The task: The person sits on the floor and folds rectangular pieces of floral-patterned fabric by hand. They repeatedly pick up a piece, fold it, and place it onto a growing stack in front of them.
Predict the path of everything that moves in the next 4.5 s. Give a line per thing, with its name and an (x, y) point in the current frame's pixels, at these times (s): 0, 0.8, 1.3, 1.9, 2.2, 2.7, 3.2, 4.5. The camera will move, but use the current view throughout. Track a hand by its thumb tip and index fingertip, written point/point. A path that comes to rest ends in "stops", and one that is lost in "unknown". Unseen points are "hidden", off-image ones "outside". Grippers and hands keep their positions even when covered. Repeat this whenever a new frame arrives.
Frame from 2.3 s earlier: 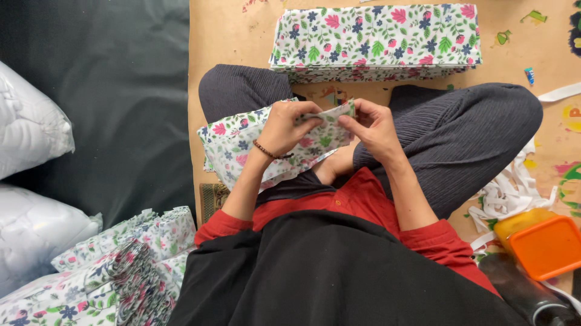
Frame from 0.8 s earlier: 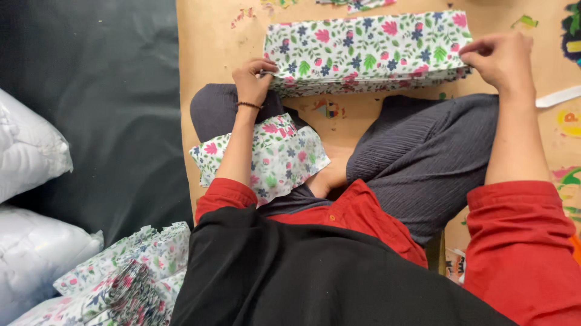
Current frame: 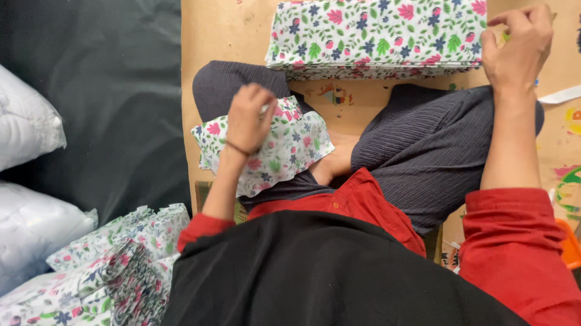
floral fabric piece: (274, 149) (296, 160) (305, 146) (396, 5) (381, 26) (378, 30) (368, 37) (368, 37)
floral fabric piece: hidden (261, 134) (261, 134) (261, 134) (261, 134) (261, 134) (261, 134) (243, 138)
left hand: (278, 101)/(274, 103) (250, 172)/(247, 161) (204, 168)/(203, 163) (271, 13)/(271, 8) (281, 38)/(280, 35) (261, 74)/(262, 69) (261, 126)/(261, 114) (272, 150)/(274, 132)
right hand: (485, 32)/(487, 24) (339, 141)/(339, 136) (416, 104)/(422, 100) (510, 27)/(514, 21) (477, 49)/(477, 44) (487, 50)/(484, 45) (500, 26)/(498, 21) (291, 140)/(293, 139)

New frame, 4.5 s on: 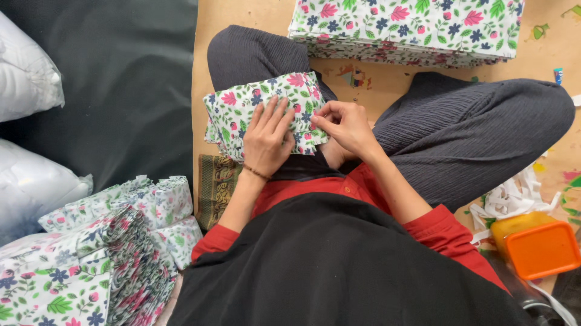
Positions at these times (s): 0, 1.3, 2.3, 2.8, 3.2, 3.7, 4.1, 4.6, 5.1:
floral fabric piece: (266, 110) (280, 111) (418, 9) (417, 9) (418, 9) (417, 10) (414, 13) (413, 2) (413, 2)
floral fabric piece: hidden hidden (288, 113) (288, 113) (288, 113) (288, 113) (288, 113) (288, 113) (274, 120)
left hand: (290, 129)/(295, 109) (183, 118)/(176, 110) outside/(306, 5) (317, 6)/(301, 16) outside/(292, 18) (343, 18)/outside (338, 24)/(346, 0) (271, 134)/(270, 111) (290, 154)/(261, 120)
right hand: (312, 119)/(314, 118) (379, 113)/(384, 108) (505, 29)/(501, 26) (507, 32)/(503, 27) (507, 32)/(508, 26) (502, 34)/(501, 30) (501, 31)/(502, 26) (334, 115)/(331, 108) (281, 136)/(290, 135)

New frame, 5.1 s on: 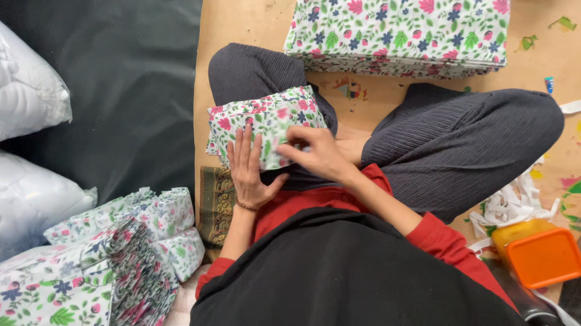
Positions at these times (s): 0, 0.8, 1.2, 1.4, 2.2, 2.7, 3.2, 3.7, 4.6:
floral fabric piece: (270, 134) (329, 89) (371, 104) (402, 44) (400, 28) (391, 33) stops
floral fabric piece: hidden (275, 135) (275, 135) (275, 135) (275, 135) (275, 135) (275, 135) (275, 135) (256, 128)
left hand: (285, 166)/(256, 135) (220, 121)/(221, 117) (251, 114)/(256, 110) (265, 46)/(280, 36) (296, 47)/(307, 43) (324, 45)/(329, 19) (259, 132)/(258, 109) (257, 155)/(249, 129) (234, 151)/(226, 132)
right hand: (276, 150)/(284, 149) (442, 48)/(470, 45) (511, 81)/(507, 75) (552, 42)/(557, 28) (503, 47)/(489, 43) (459, 29)/(477, 3) (470, 39)/(480, 29) (303, 141)/(312, 127) (258, 129)/(263, 132)

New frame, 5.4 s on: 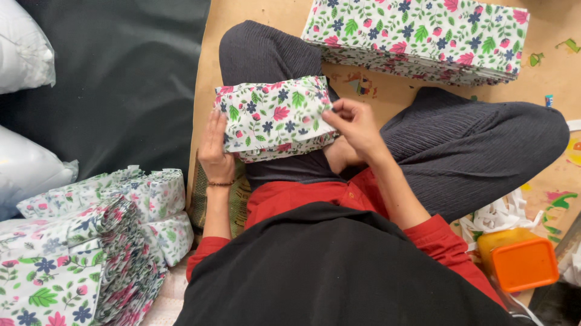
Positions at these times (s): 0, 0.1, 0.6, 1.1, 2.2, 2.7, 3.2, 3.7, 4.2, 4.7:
floral fabric piece: (274, 114) (277, 109) (378, 96) (435, 9) (421, 27) stops
floral fabric piece: hidden hidden (287, 117) (287, 117) (287, 117) (287, 117) (287, 117) (296, 119) (291, 121) (279, 142)
left hand: (216, 134)/(225, 113) (211, 134)/(221, 113) (229, 85)/(253, 71) (315, 1)/outside (287, 62)/(296, 49) (269, 116)/(266, 89) (266, 114)/(263, 92) (261, 123)/(245, 94) (255, 124)/(240, 111) (267, 163)/(273, 152)
right hand: (322, 112)/(327, 111) (323, 101)/(328, 100) (527, 88)/(550, 81) (543, 44)/(540, 32) (551, 48)/(560, 36) (468, 78)/(471, 76) (315, 124)/(325, 114) (336, 123)/(344, 121) (336, 124)/(343, 124) (288, 151)/(285, 126)

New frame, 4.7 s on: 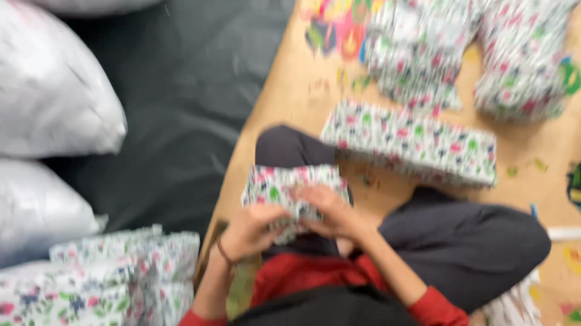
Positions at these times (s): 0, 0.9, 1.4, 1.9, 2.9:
floral fabric piece: (292, 210) (397, 179) (414, 189) (407, 139) (405, 144)
left hand: (282, 225)/(288, 217) (317, 184)/(317, 183) (332, 168)/(333, 164) (344, 103)/(334, 116) (351, 105)/(336, 113)
right hand: (299, 218)/(299, 197) (489, 192)/(477, 176) (515, 192)/(516, 186) (487, 139)/(485, 146) (491, 148)/(482, 159)

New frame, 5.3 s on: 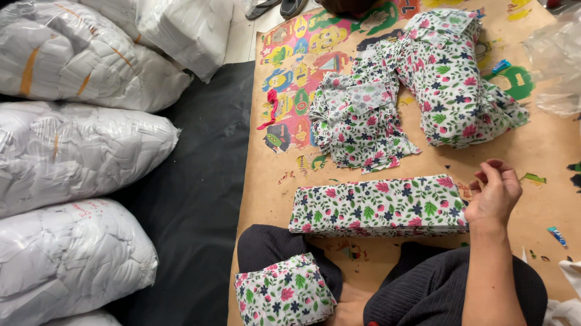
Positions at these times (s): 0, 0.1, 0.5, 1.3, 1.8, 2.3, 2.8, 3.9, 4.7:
bundle of floral fabric pieces: (284, 292) (284, 292) (284, 292) (279, 300) (252, 317) (254, 311) (259, 309) (272, 316) outside
right hand: (482, 166)/(489, 165) (481, 166)/(488, 166) (482, 169)/(489, 166) (486, 178)/(481, 186) (398, 242)/(400, 246) (293, 309)/(308, 294) (306, 299)/(313, 284) (255, 312)/(247, 295) (308, 325)/(306, 319)

